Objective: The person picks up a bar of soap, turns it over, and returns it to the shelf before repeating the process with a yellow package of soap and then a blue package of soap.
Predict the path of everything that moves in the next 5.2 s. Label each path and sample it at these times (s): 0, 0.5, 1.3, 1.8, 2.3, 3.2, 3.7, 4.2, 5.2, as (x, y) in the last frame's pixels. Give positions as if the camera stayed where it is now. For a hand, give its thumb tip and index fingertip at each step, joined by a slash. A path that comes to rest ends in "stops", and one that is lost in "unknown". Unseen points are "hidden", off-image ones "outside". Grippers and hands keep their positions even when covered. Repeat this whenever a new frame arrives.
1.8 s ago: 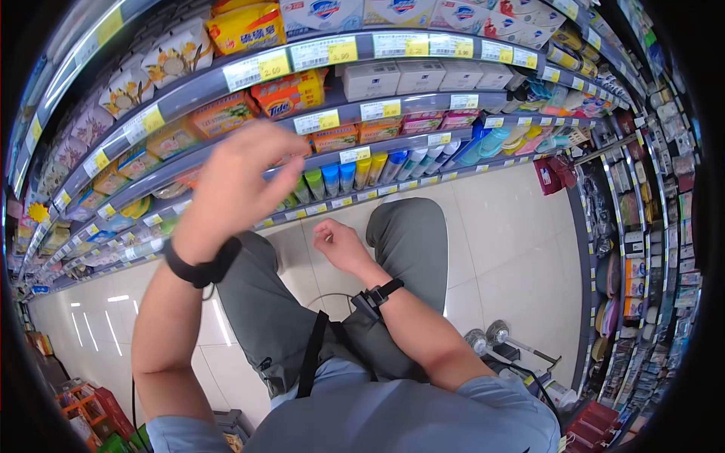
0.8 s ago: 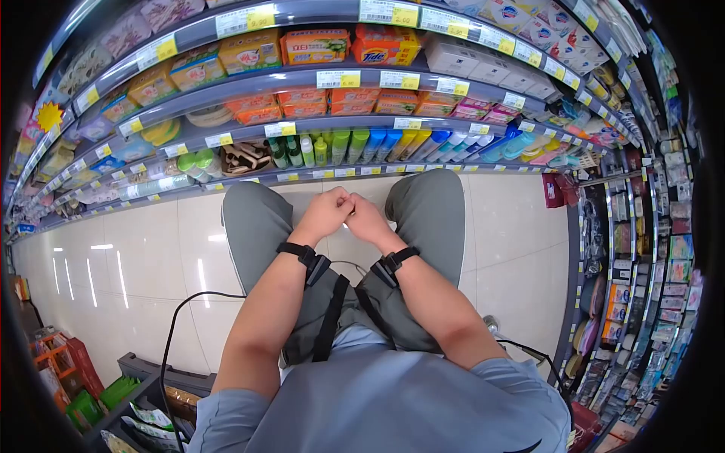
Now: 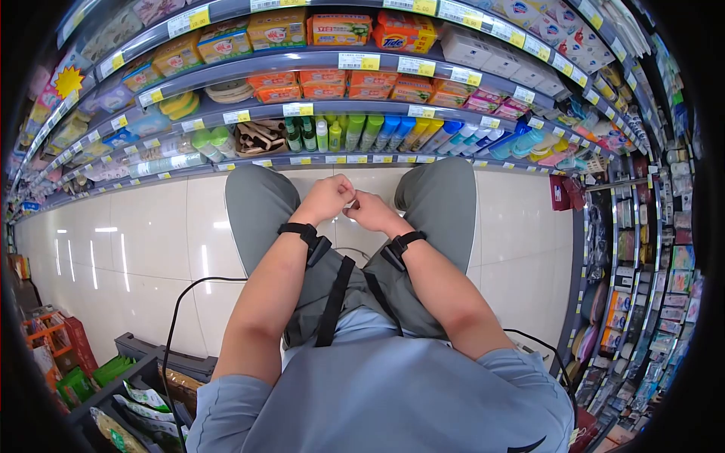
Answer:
orange and blue soap multipack: (370, 86) (370, 86) (370, 86) (374, 89) (376, 87) (373, 90) (375, 92) (372, 94) (379, 165)
left hand: (351, 192)/(348, 191) (355, 190)/(353, 187) (365, 111)/(351, 82) (372, 112)/(349, 81) (365, 112)/(354, 82) (358, 104)/(350, 85) (351, 92)/(348, 93) (351, 98)/(345, 91) (363, 162)/(357, 150)
right hand: (346, 212)/(351, 202) (349, 210)/(352, 199) (388, 104)/(401, 88) (381, 95)/(389, 81) (394, 94)/(396, 77) (401, 82)/(398, 84) (397, 89)/(400, 91) (394, 96)/(401, 98) (403, 194)/(414, 174)

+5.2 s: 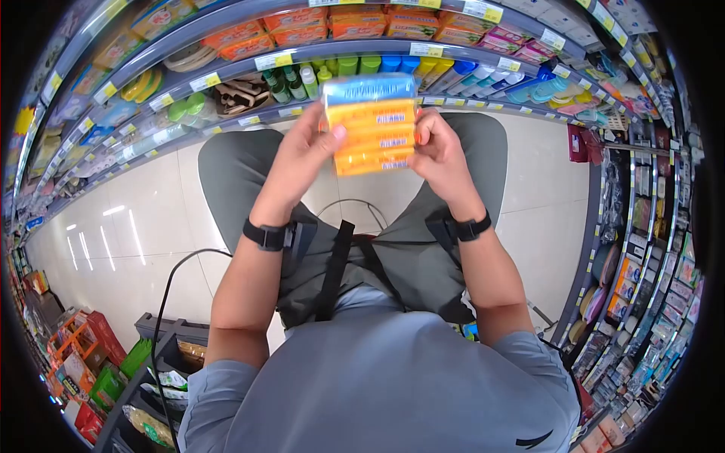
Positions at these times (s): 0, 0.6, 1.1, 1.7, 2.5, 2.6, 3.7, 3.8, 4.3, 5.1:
orange and blue soap multipack: (372, 126) (364, 164) (351, 157) (356, 149) (349, 148) (349, 148) (350, 147) (351, 147) (352, 155) (350, 156)
left hand: (347, 130)/(341, 109) (346, 147)/(352, 143) (307, 130)/(332, 130) (314, 129)/(344, 131) (315, 132)/(330, 124) (317, 133)/(330, 123) (324, 133)/(332, 121) (332, 134)/(333, 120) (338, 137)/(335, 127) (332, 134)/(335, 133)
right hand: (405, 163)/(418, 137) (379, 139)/(373, 134) (389, 121)/(352, 134) (392, 123)/(370, 122) (381, 124)/(363, 117) (381, 125)/(363, 117) (383, 122)/(369, 110) (385, 122)/(372, 110) (366, 136)/(362, 122) (371, 129)/(356, 127)

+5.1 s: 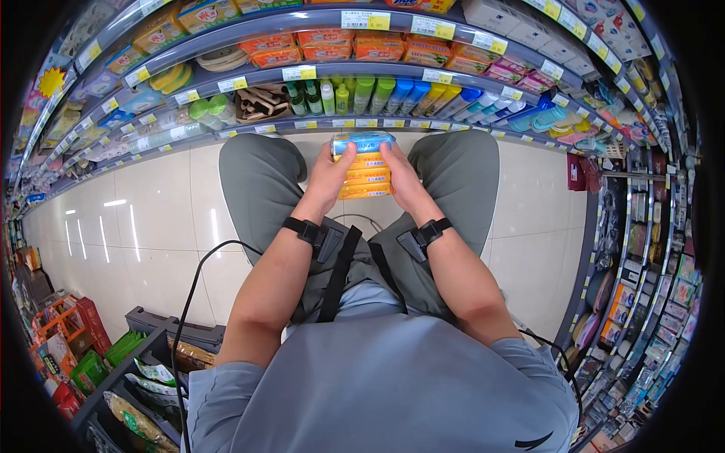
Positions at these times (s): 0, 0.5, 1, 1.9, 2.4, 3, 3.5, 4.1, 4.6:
orange and blue soap multipack: (364, 165) (376, 159) (381, 169) (387, 168) (381, 160) (376, 164) (375, 169) (369, 163) (378, 157)
left hand: (350, 144)/(351, 144) (342, 145)/(354, 135) (360, 160)/(364, 143) (368, 164)/(367, 144) (366, 152)/(361, 152) (358, 148)/(357, 146) (357, 150)/(359, 146) (351, 146)/(355, 145) (367, 155)/(356, 141)
right hand: (385, 143)/(371, 140) (410, 133)/(386, 138) (402, 137)/(369, 146) (407, 136)/(373, 143) (402, 137)/(375, 143) (389, 144)/(387, 132) (387, 147)/(382, 132) (374, 156)/(375, 139) (380, 154)/(379, 139)

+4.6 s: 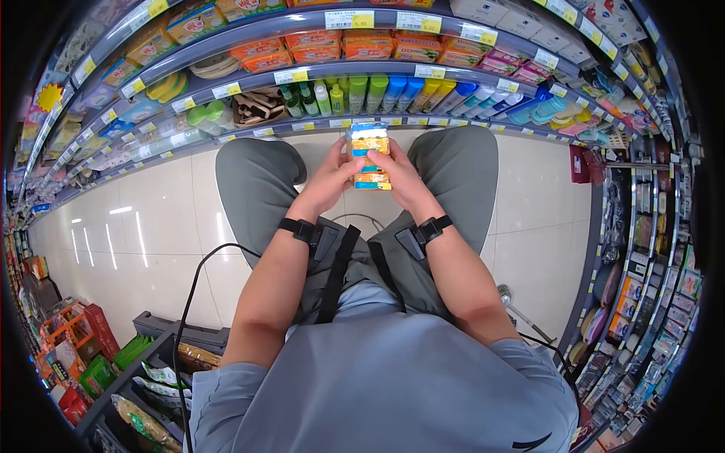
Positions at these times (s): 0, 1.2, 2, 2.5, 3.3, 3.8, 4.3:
orange and blue soap multipack: (370, 156) (354, 142) (353, 144) (352, 142) (381, 65) (376, 51) (376, 50)
left hand: (357, 154)/(349, 141) (342, 147)/(337, 132) (342, 147)/(345, 133) (354, 151)/(350, 141) (375, 95)/(357, 60) (369, 63)/(350, 45) (354, 61)/(356, 66)
right hand: (371, 152)/(371, 138) (357, 169)/(365, 133) (355, 170)/(366, 135) (353, 177)/(382, 124) (398, 76)/(398, 68) (392, 48)/(391, 42) (394, 55)/(397, 55)

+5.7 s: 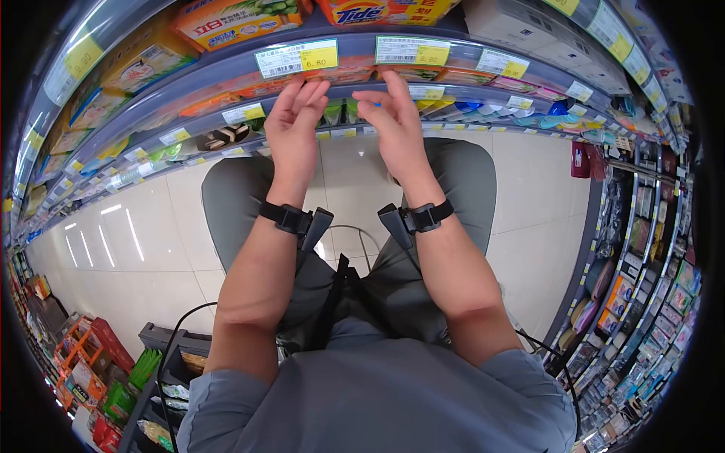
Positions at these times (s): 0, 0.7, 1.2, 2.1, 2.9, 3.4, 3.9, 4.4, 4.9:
left hand: (311, 97)/(303, 74) (332, 116)/(306, 75) (332, 109)/(304, 69) (337, 116)/(300, 62) (340, 117)/(306, 65) (321, 108)/(301, 77) (408, 112)/(420, 73) (420, 69)/(393, 51) (424, 52)/(423, 36)
right hand: (360, 103)/(376, 65) (348, 113)/(367, 62) (354, 97)/(370, 65) (352, 94)/(369, 60) (342, 96)/(360, 60) (367, 101)/(378, 92) (391, 158)/(389, 144) (383, 178)/(384, 154) (382, 174)/(382, 157)

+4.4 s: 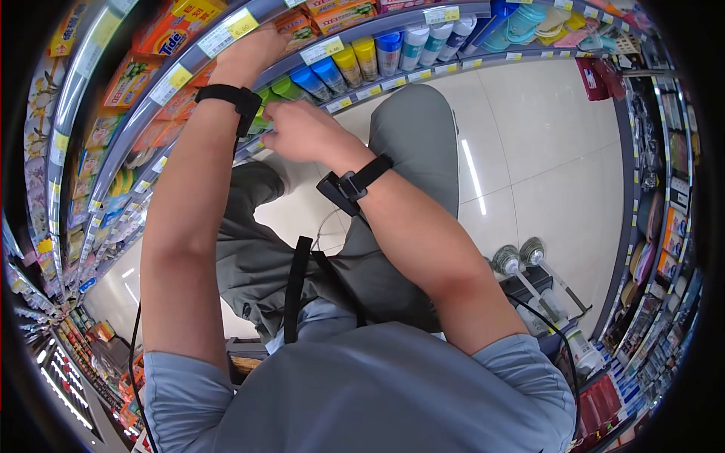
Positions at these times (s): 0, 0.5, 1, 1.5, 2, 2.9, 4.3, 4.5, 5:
orange wrapped soap bar: hidden hidden (275, 38) (238, 131) (247, 212) (266, 203) (236, 219) (232, 216) (247, 204)
left hand: (288, 35)/(268, 33) (271, 22)/(269, 10) (275, 53)/(255, 45) (223, 134)/(223, 125) (236, 233)/(231, 202) (248, 222)/(241, 207) (209, 215)/(236, 188) (205, 213)/(230, 187) (231, 213)/(237, 185)
right hand: (268, 138)/(274, 119) (263, 136)/(269, 122) (263, 139)/(267, 122) (283, 156)/(297, 151) (253, 201)/(254, 192) (268, 184)/(265, 191) (263, 188)/(261, 187) (245, 210)/(244, 196) (250, 191)/(256, 183)

